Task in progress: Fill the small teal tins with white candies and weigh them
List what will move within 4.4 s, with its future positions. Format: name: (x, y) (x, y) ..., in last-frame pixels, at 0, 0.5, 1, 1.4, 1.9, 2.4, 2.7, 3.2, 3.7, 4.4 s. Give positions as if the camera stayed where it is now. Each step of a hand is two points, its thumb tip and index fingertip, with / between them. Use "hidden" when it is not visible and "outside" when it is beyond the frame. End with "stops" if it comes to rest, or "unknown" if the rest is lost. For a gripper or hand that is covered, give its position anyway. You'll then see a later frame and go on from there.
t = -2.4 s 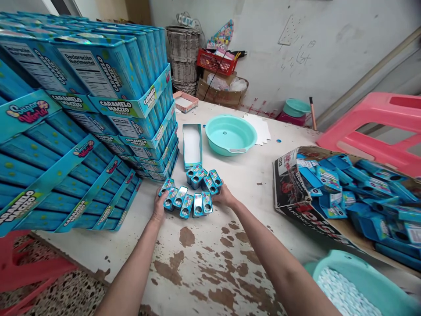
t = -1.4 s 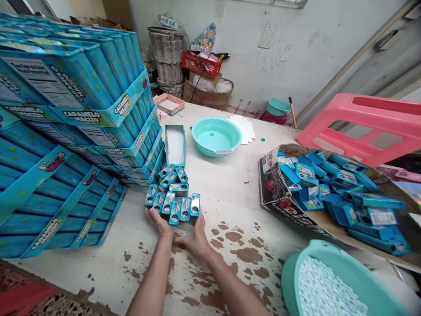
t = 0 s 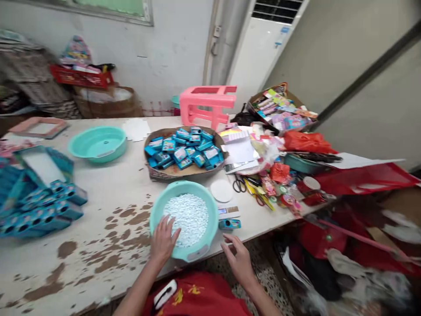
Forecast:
small teal tin: (230, 224) (230, 224) (230, 224) (230, 224) (231, 224) (226, 212) (203, 216) (198, 215) (199, 212) (204, 209)
left hand: (177, 228)/(174, 218) (184, 227)/(178, 219) (194, 199)/(185, 194) (213, 214)/(213, 216) (204, 225)/(199, 232) unknown
right hand: (224, 242)/(223, 235) (248, 230)/(247, 222) (216, 234)/(214, 223) (214, 233)/(214, 224) (234, 228)/(236, 214) (233, 217)/(234, 208) (206, 221)/(207, 211) (200, 221)/(201, 211) (200, 216)/(201, 207) (207, 211)/(208, 202)

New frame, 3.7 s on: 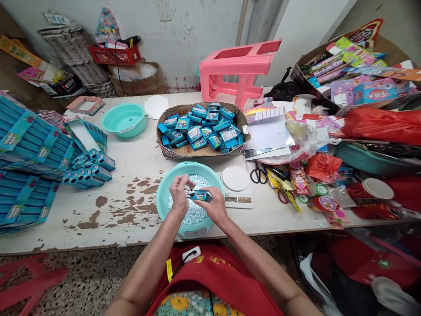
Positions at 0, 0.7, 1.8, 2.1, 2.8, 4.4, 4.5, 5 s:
small teal tin: (199, 195) (206, 194) (200, 201) (199, 198) (198, 197) (237, 173) stops
small teal tin: hidden hidden hidden hidden hidden (170, 130) (180, 154) (230, 199)
left hand: (187, 176)/(188, 181) (192, 196)/(186, 194) (185, 179)/(187, 184) (186, 176)/(187, 181) (187, 175)/(192, 183) (163, 133)/(161, 132) (173, 159)/(173, 159) (202, 188)/(202, 187)
right hand: (195, 200)/(198, 191) (205, 196)/(208, 187) (198, 203)/(200, 195) (197, 201)/(200, 193) (196, 198)/(200, 190) (236, 175)/(247, 167) (220, 182)/(226, 173) (225, 201)/(230, 195)

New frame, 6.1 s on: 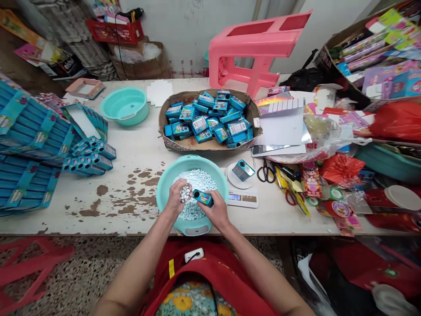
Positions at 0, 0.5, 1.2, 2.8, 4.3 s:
small teal tin: (203, 197) (198, 201) (202, 197) (210, 191) (202, 195)
left hand: (188, 183)/(188, 187) (184, 177)/(186, 185) (186, 175)/(188, 181) (205, 206)/(201, 203) (194, 171)/(194, 177)
right hand: (200, 202)/(204, 195) (194, 206)/(197, 196) (197, 203)/(200, 194) (208, 195)/(213, 188) (198, 201)/(200, 190)

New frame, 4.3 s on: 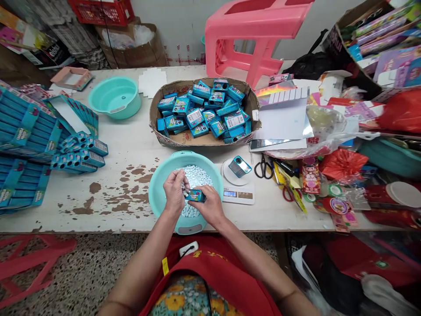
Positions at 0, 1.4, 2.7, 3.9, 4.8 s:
small teal tin: (239, 167) (239, 167) (193, 194) (207, 184) (246, 165)
small teal tin: (194, 195) (239, 213) (234, 214) stops
left hand: (184, 171)/(184, 177) (196, 199)/(195, 202) (164, 168)/(169, 179) (163, 162)/(169, 168) (206, 209)/(206, 212)
right hand: (190, 201)/(193, 190) (238, 218)/(244, 211) (186, 202)/(188, 189) (203, 188)/(209, 178) (200, 207)/(200, 196)

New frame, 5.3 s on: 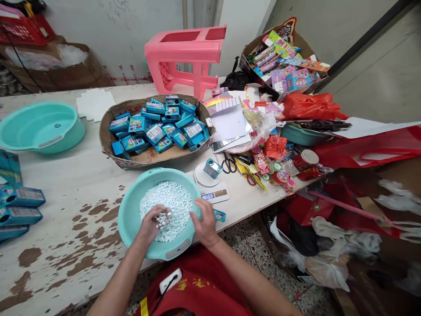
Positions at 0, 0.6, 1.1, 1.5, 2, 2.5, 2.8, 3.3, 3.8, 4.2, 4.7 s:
small teal tin: (212, 169) (214, 166) (173, 203) (165, 204) (160, 211) (77, 209) stops
small teal tin: (219, 215) (219, 215) (219, 215) (219, 215) (219, 215) (215, 214) (222, 207) (186, 205) (173, 213) (173, 209) (209, 179)
left hand: (162, 207)/(165, 210) (162, 197)/(162, 204) (153, 180)/(161, 191) (158, 212)/(164, 193) (156, 219)/(163, 202) (77, 207)/(66, 209) (117, 206)/(109, 201) (175, 226)/(172, 228) (153, 190)/(155, 201) (153, 182)/(155, 195) (157, 179)/(155, 175)
right hand: (195, 211)/(195, 200) (211, 168)/(215, 163) (174, 209)/(172, 198) (164, 210)/(164, 199) (158, 216)/(156, 204) (213, 222)/(220, 204) (220, 211)/(226, 204) (182, 209)/(187, 198) (170, 218)/(173, 207) (170, 214)/(172, 202) (208, 181)/(213, 174)

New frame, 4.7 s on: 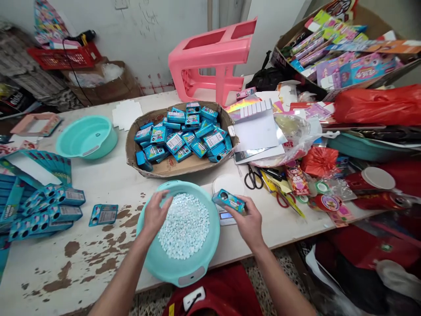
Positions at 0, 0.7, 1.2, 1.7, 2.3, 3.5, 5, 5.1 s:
small teal tin: (229, 201) (233, 192) stops
small teal tin: hidden (191, 149) (215, 265) (207, 264) (204, 262) (186, 251) (197, 229) (198, 228)
left hand: (173, 198)/(171, 193) (189, 151)/(187, 151) (202, 241)/(207, 240) (209, 219)/(208, 218) (202, 251)/(200, 248) (165, 225)/(169, 231) unknown
right hand: (228, 208)/(234, 199) (247, 206)/(256, 194) (215, 275)/(215, 244) (209, 269)/(214, 255) (205, 265)/(209, 252) (181, 261)/(186, 247) (196, 234)/(200, 225) (196, 233)/(201, 223)

